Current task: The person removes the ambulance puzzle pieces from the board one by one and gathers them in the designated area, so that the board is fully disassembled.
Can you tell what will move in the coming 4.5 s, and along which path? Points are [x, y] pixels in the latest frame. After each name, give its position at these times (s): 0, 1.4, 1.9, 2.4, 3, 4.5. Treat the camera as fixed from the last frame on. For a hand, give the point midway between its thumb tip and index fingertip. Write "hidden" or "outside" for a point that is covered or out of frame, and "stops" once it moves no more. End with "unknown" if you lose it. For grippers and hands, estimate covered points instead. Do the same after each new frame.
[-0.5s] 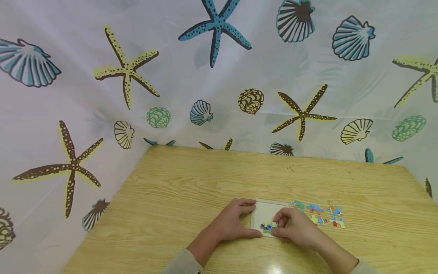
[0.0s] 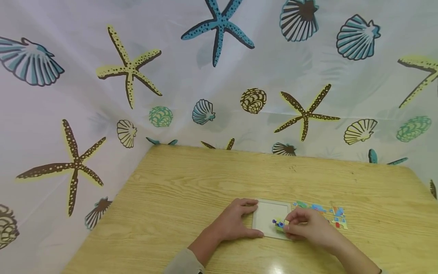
yellow-green puzzle piece with blue wheel and dark tab: [279, 225] [321, 233] hidden hidden hidden [320, 234]
yellow-green corner puzzle piece with blue wheel: hidden [281, 227] [281, 227] [281, 227] [281, 229] [334, 232]
right hand: [266, 216] [303, 223] [292, 220] [270, 217] [262, 220] [312, 220]

